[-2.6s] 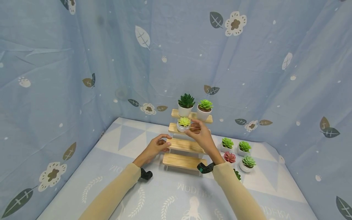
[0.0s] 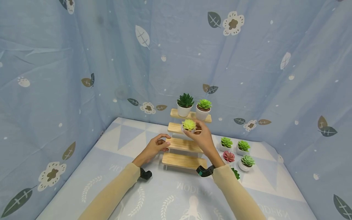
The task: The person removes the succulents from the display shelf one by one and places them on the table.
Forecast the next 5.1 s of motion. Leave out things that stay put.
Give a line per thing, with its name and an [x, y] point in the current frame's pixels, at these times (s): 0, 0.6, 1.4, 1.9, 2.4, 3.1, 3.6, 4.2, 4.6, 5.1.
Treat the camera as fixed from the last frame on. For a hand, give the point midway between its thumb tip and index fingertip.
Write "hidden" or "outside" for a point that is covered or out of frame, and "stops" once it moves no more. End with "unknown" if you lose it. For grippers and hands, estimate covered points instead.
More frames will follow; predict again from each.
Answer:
small yellow-green succulent in white pot: [189, 127] [194, 130] [203, 136] [210, 140] [216, 144] [228, 149] [236, 155] [245, 162] [251, 168] [253, 175]
right hand: [186, 125] [191, 129] [200, 135] [207, 138] [213, 141] [226, 146] [235, 152] [244, 159] [249, 166] [251, 173]

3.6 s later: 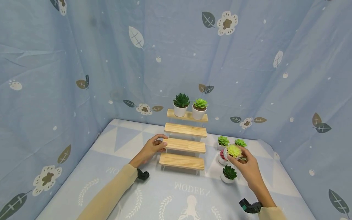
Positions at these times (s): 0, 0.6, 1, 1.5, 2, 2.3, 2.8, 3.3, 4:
small yellow-green succulent in white pot: [233, 153] [242, 161] [248, 167] [250, 173] [249, 177] stops
right hand: [232, 151] [240, 158] [246, 165] [248, 171] [248, 174] [248, 176] [247, 176] [249, 173] [250, 154]

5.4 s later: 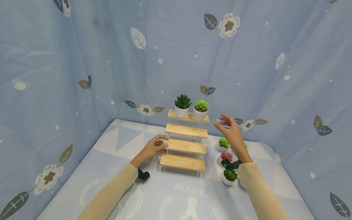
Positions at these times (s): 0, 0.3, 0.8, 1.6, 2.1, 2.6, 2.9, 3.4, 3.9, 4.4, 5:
large bright green succulent in white pot: [201, 110] [201, 110] [201, 110] [201, 110] [201, 111] [204, 112] [207, 114] [212, 120] [219, 129] [226, 139] [233, 152]
right hand: [216, 118] [208, 115] [202, 109] [199, 108] [199, 109] [202, 110] [205, 113] [210, 119] [217, 128] [225, 138] [233, 151]

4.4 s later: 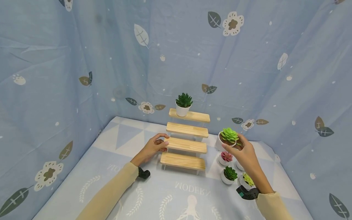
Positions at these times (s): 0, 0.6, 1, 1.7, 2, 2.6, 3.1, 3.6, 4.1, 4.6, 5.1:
large bright green succulent in white pot: [227, 139] [234, 151] [239, 161] [242, 176] [246, 183] [252, 192] [244, 191] [237, 190] [233, 190] stops
right hand: [227, 138] [234, 150] [239, 159] [242, 174] [245, 181] [251, 190] [244, 189] [237, 189] [233, 189] stops

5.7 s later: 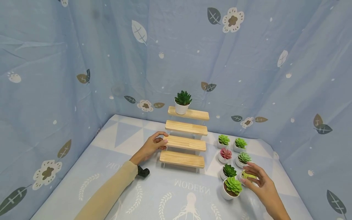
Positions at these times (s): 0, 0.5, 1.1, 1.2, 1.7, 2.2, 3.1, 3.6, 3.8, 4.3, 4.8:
right hand: [243, 169] [239, 150] [223, 135] [220, 133] [207, 125] [195, 118] [186, 107] [185, 103] stops

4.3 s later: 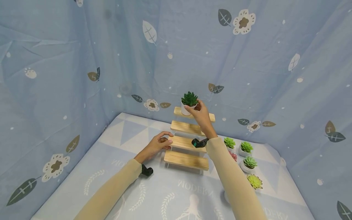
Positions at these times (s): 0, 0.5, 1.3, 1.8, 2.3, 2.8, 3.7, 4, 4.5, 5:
large dark green succulent in white pot: [189, 103] [189, 104] [197, 105] [204, 109] [210, 115] [218, 122] [238, 135] [245, 142] [255, 152] [262, 164]
right hand: [190, 102] [190, 102] [199, 104] [206, 108] [211, 114] [220, 121] [244, 135] [251, 142] [262, 154] [268, 165]

